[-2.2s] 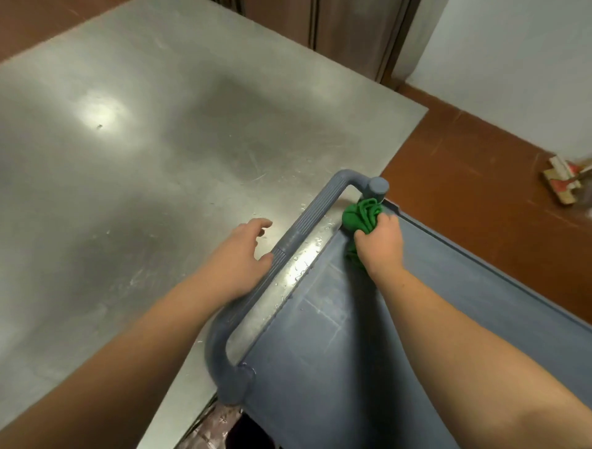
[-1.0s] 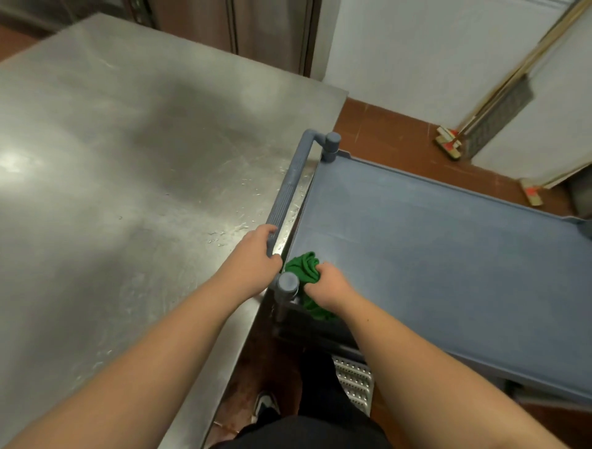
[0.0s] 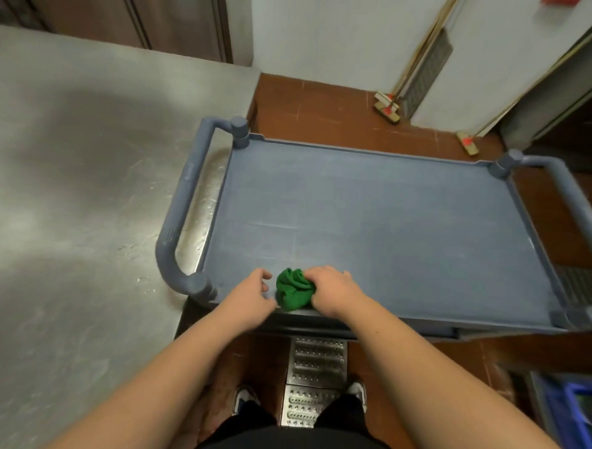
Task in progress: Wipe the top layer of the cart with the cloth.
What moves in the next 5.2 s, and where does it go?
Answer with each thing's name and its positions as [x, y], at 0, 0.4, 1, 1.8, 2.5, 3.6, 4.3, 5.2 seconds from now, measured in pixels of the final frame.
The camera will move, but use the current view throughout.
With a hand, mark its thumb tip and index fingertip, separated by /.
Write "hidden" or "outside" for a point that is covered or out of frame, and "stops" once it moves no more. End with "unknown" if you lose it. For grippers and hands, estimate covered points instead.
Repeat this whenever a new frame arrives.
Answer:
green cloth: [294, 289] [427, 297] [547, 290] [555, 278] [579, 281] [525, 197] [565, 286] [495, 290]
left hand: [272, 298]/[271, 277] [398, 291]/[392, 273] [524, 298]/[520, 283] [558, 269]/[544, 262] [575, 283]/[562, 269] [525, 190]/[511, 181] [567, 280]/[550, 271] [498, 275]/[486, 270]
right hand: [317, 292]/[303, 286] [449, 299]/[427, 288] [547, 292]/[545, 287] outside outside [585, 231]/outside [590, 230]/outside [502, 289]/[483, 268]

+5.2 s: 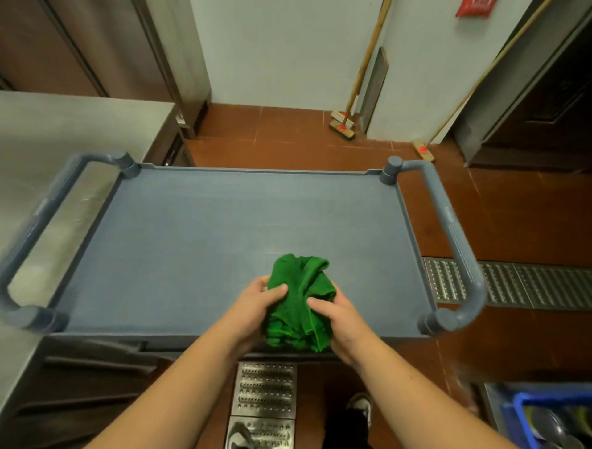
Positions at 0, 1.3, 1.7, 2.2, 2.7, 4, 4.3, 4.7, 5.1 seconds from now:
green cloth: [298, 303] [386, 249] [366, 242] [173, 232] [302, 210] [263, 207] [210, 239] [98, 290] [233, 390]
left hand: [290, 288]/[293, 282] [351, 249]/[346, 262] [262, 229]/[264, 227] [147, 222]/[149, 218] [180, 204]/[181, 201] [118, 204]/[118, 199] [89, 224]/[89, 219] [48, 267]/[47, 261] [150, 382]/[154, 380]
right hand: [301, 302]/[302, 280] [390, 239]/[379, 239] [355, 256]/[376, 239] [165, 249]/[184, 224] [294, 218]/[311, 204] [255, 219]/[271, 201] [200, 253]/[222, 232] [96, 302]/[110, 271] [226, 387]/[235, 359]

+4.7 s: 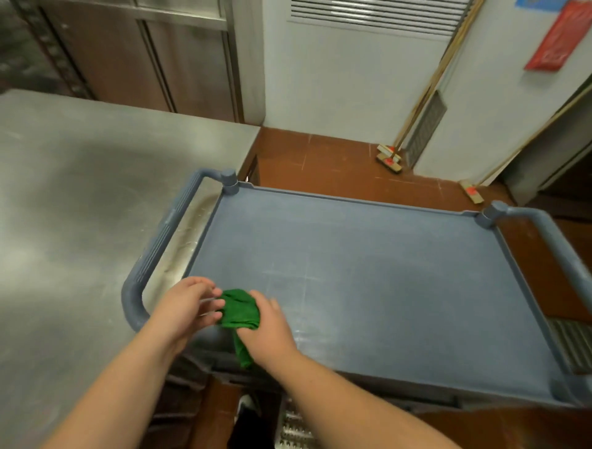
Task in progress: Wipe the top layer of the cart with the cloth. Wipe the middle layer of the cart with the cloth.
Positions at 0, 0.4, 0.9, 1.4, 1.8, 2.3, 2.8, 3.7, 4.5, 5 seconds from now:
green cloth: [239, 315] outside outside [407, 426] [402, 383] [438, 376] [431, 377] [265, 355] [270, 352] [411, 372]
left hand: [210, 288]/[214, 283] [332, 431]/[338, 430] outside [302, 418]/[307, 412] [325, 380]/[326, 380] [330, 373]/[333, 376] [338, 373]/[340, 376] [239, 387]/[239, 388] [255, 396]/[254, 389] [330, 388]/[331, 391]
right hand: [239, 328]/[246, 295] [413, 448]/[414, 415] outside [410, 423]/[409, 410] [406, 380]/[405, 370] [435, 376]/[448, 370] [431, 384]/[443, 372] [267, 362]/[276, 352] [272, 359]/[280, 342] [411, 378]/[424, 364]

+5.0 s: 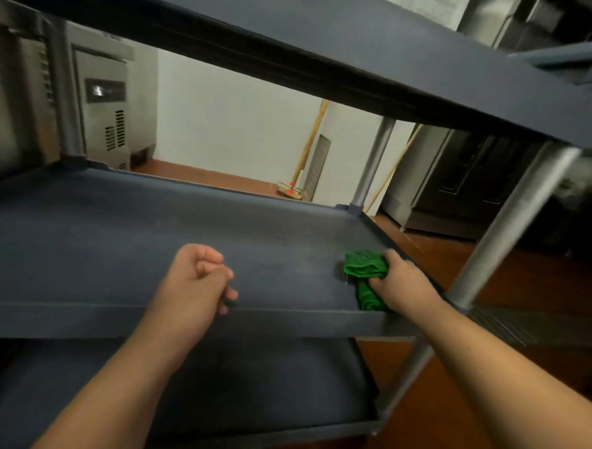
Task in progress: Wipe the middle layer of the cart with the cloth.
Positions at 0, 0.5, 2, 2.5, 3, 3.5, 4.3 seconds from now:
green cloth: [365, 273] [391, 274] [99, 242] [358, 270] [381, 254] [185, 227] [72, 224]
left hand: [223, 270]/[222, 259] [184, 253]/[178, 241] outside [270, 254]/[273, 241] [241, 248]/[245, 234] [3, 237]/[3, 213] outside
right hand: [368, 279]/[381, 255] [390, 270]/[403, 259] [101, 241]/[123, 217] [365, 266]/[372, 245] [384, 257]/[392, 255] [189, 227]/[197, 222] [74, 229]/[95, 206]

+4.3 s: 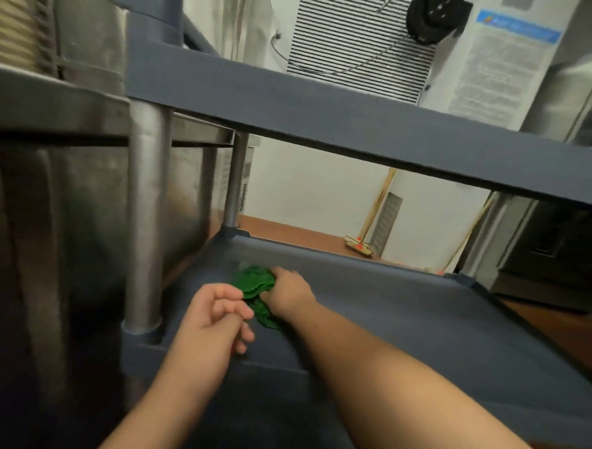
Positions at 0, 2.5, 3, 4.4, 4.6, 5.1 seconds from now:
green cloth: [255, 287] [232, 257] [384, 289] [261, 262] [221, 254] [269, 264]
left hand: [234, 321]/[243, 298] [248, 279]/[247, 267] [350, 272]/[348, 261] [225, 266]/[223, 255] [222, 262]/[219, 257] [248, 267]/[251, 254]
right hand: [261, 293]/[268, 272] [240, 264]/[238, 259] [397, 288]/[388, 283] [267, 264]/[256, 244] [222, 260]/[214, 239] [283, 267]/[269, 249]

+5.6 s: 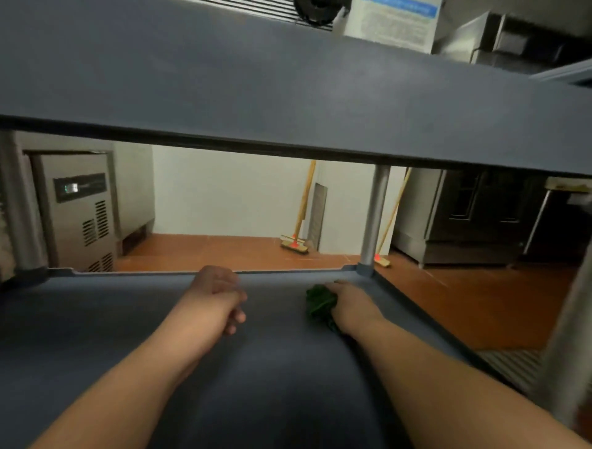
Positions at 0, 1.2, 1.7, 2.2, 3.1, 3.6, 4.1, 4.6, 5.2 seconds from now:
green cloth: [321, 303] [78, 310] outside [235, 300] [343, 288] [177, 292] outside [201, 294] [365, 280]
left hand: [237, 295]/[239, 280] outside outside [77, 306]/[81, 287] [170, 291]/[174, 277] outside outside [44, 298]/[52, 292] [172, 298]/[175, 286]
right hand: [338, 301]/[320, 284] [84, 312]/[80, 292] outside [250, 296]/[236, 284] [348, 286]/[342, 277] [186, 296]/[180, 281] outside [214, 291]/[204, 274] [372, 276]/[376, 276]

